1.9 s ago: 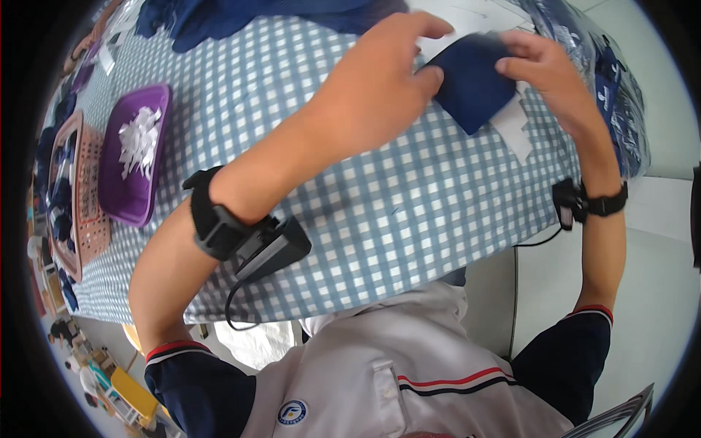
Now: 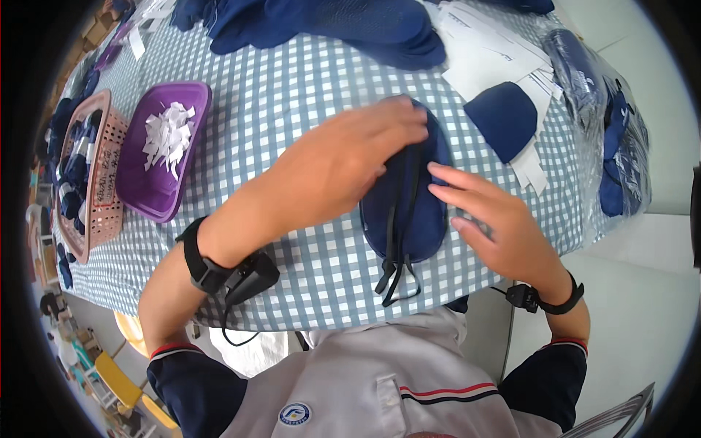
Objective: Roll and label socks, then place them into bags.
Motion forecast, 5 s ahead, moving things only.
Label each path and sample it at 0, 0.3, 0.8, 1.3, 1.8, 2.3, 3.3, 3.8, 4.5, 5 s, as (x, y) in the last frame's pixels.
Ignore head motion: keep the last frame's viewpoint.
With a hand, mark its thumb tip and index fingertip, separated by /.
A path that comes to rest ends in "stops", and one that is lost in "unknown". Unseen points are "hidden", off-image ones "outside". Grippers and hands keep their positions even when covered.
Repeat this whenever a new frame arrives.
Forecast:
folded pair of navy socks: (503, 118) (503, 118) (503, 118) (503, 118) (503, 118) (503, 118) (411, 157) (397, 188) (402, 127) (388, 171)
navy satin eye mask: (405, 192) (405, 182) (409, 190) (406, 188) (418, 190) (410, 155) (423, 234) (434, 253) (400, 229) (400, 235)
left hand: (380, 162)/(407, 109) (376, 216)/(428, 143) (382, 205)/(425, 127) (399, 214)/(418, 116) (394, 209)/(417, 114) (380, 242)/(432, 198) (382, 253)/(430, 215) (380, 285)/(425, 242) (392, 241)/(423, 179) (391, 263)/(423, 212)
right hand: (460, 223)/(440, 188) (433, 207)/(412, 203) (384, 382)/(346, 321) (411, 354)/(389, 320) (398, 147)/(428, 149) (525, 87)/(526, 83) (402, 116)/(397, 109) (384, 194)/(353, 150) (389, 106)/(359, 74) (422, 173)/(389, 147)

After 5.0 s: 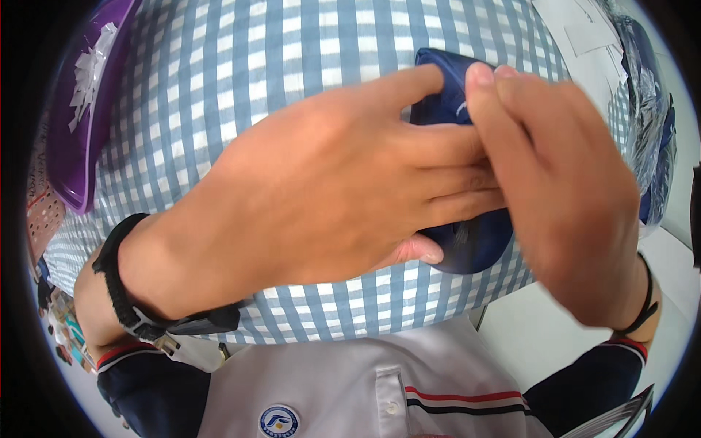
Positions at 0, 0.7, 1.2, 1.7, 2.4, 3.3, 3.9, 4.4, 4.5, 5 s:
folded pair of navy socks: (451, 115) (524, 138) hidden hidden hidden hidden hidden hidden hidden hidden
navy satin eye mask: (466, 230) (469, 230) (464, 134) (467, 234) (514, 196) (521, 218) (482, 263) (469, 259) (468, 252) (498, 241)
white paper label band with blue print: hidden hidden hidden hidden hidden hidden hidden hidden (487, 208) (499, 304)
white paper label strip: hidden hidden hidden hidden hidden hidden hidden (503, 125) (506, 150) (486, 135)
left hand: (439, 263)/(492, 190) (406, 262)/(475, 228) (436, 267)/(472, 215) (496, 198)/(514, 173) (435, 240)/(461, 210) (462, 207)/(513, 184) (423, 259)/(467, 224) (495, 313)/(463, 195) (487, 307)/(459, 197) (492, 271)/(485, 194)

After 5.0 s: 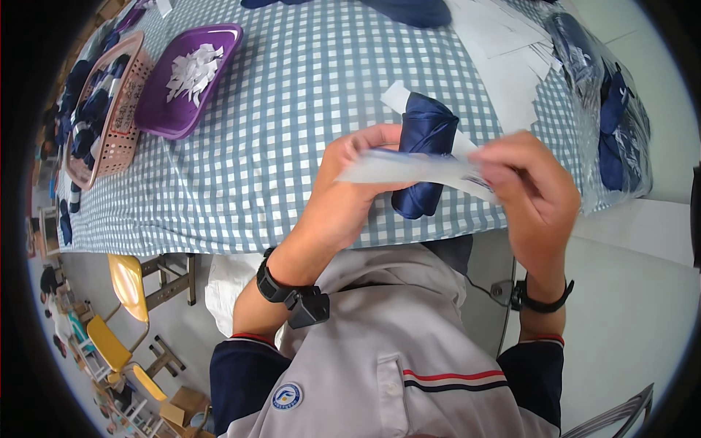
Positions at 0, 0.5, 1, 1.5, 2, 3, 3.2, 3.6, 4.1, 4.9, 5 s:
navy satin eye mask: (424, 151) (436, 155) (461, 136) (530, 151) (556, 174) (539, 145) (542, 152) (547, 154) (525, 170) (538, 145) (529, 138)
white paper label band with blue print: (422, 170) (420, 189) (425, 163) (498, 163) (527, 162) (525, 175) (530, 175) (529, 170) (522, 176) (530, 154) (509, 153)
small white adhesive backing paper: hidden hidden hidden hidden hidden hidden hidden hidden (490, 142) (526, 211) (530, 219)
left hand: (417, 159)/(414, 133) (428, 162)/(438, 140) (444, 154)/(446, 128) (485, 131)/(488, 128) (516, 171)/(515, 144) (485, 190)/(523, 158) (488, 189)/(526, 156) (485, 165)/(517, 133) (467, 141)/(487, 128) (493, 191)/(501, 197) (497, 190)/(502, 202)
right hand: (487, 167)/(475, 152) (463, 157)/(474, 98) (440, 163)/(452, 118) (499, 172)/(515, 109) (528, 205)/(531, 127) (545, 197)/(515, 100) (545, 206)/(518, 103) (547, 193)/(537, 118) (549, 192)/(538, 124) (548, 168)/(527, 103) (550, 164)/(509, 106)

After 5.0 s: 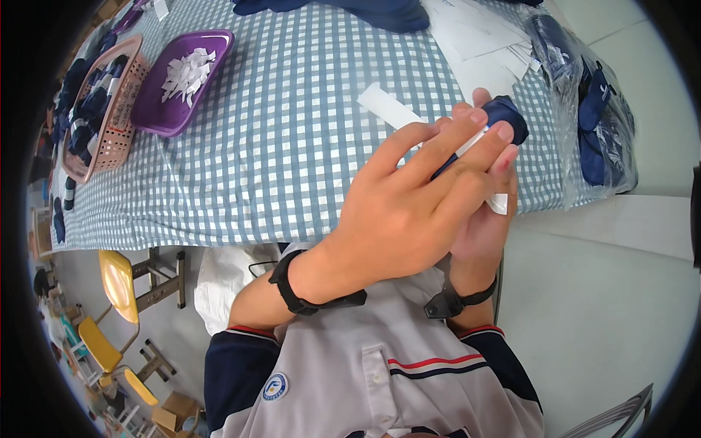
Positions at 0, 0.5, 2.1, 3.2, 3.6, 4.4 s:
navy satin eye mask: (493, 126) (457, 142) hidden hidden hidden hidden
white paper label band with blue print: (473, 141) (454, 154) hidden hidden hidden hidden
navy roll with white label: hidden hidden hidden (56, 209) (64, 204) (79, 195)
navy sock with grip dots: hidden hidden hidden (430, 98) (439, 69) hidden
left hand: (463, 177)/(467, 187) (148, 77)/(147, 61) (144, 206)/(134, 183) (67, 196)/(59, 194) (80, 170)/(75, 171) (87, 118)/(76, 111)
right hand: (516, 150)/(475, 99) (522, 156)/(432, 68) outside (434, 54)/(434, 52) (448, 70)/(441, 62) (438, 56)/(436, 49)

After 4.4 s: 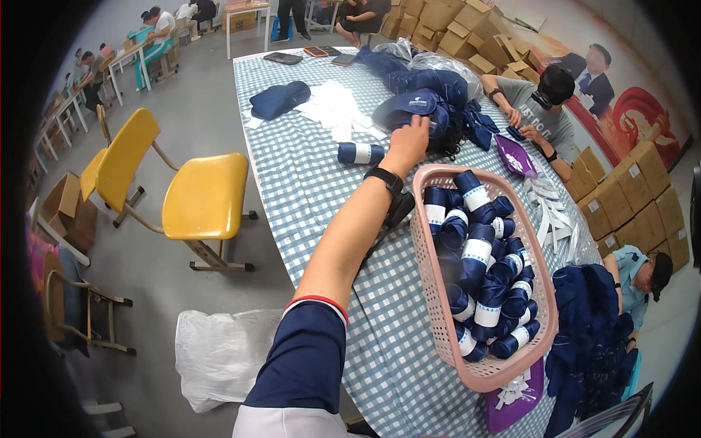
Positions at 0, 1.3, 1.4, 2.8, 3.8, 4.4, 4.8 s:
navy sock with grip dots: hidden hidden hidden hidden hidden (575, 426) (562, 436)
left hand: (415, 145)/(423, 120) (389, 187)/(367, 150) (397, 171)/(373, 139) (375, 137)/(370, 140) outside outside outside
right hand: outside/(535, 437) outside outside outside (580, 392)/(584, 382) (588, 423)/(593, 423) (598, 417)/(603, 417)

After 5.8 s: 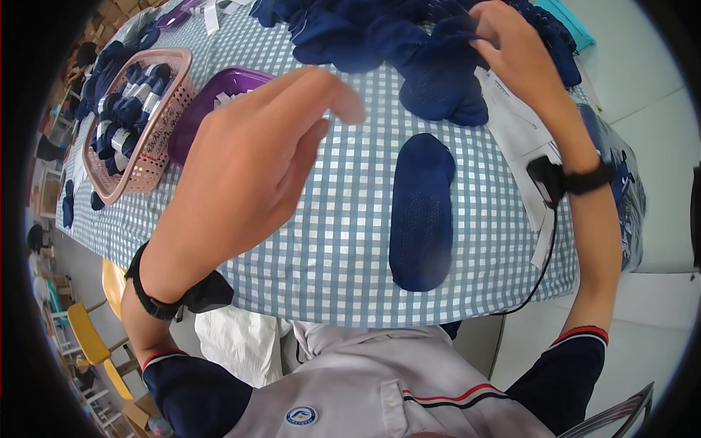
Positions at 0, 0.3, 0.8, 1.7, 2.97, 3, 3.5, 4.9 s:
navy sock with grip dots: (441, 68) (487, 101) (421, 207) (418, 236) (519, 176) (520, 176) (511, 170) (511, 170)
left hand: (302, 131)/(341, 114) (435, 155)/(438, 88) (371, 316)/(380, 293) (385, 286)/(391, 255) (479, 221)/(519, 189) (480, 221)/(520, 190) (438, 229)/(483, 184) (402, 221)/(448, 185)
right hand: (480, 39)/(492, 33) (505, 54)/(517, 48) (424, 141)/(421, 132) (425, 286)/(427, 284) (546, 162)/(545, 140) (555, 157)/(555, 136) (592, 167)/(592, 152) (460, 212)/(465, 179)

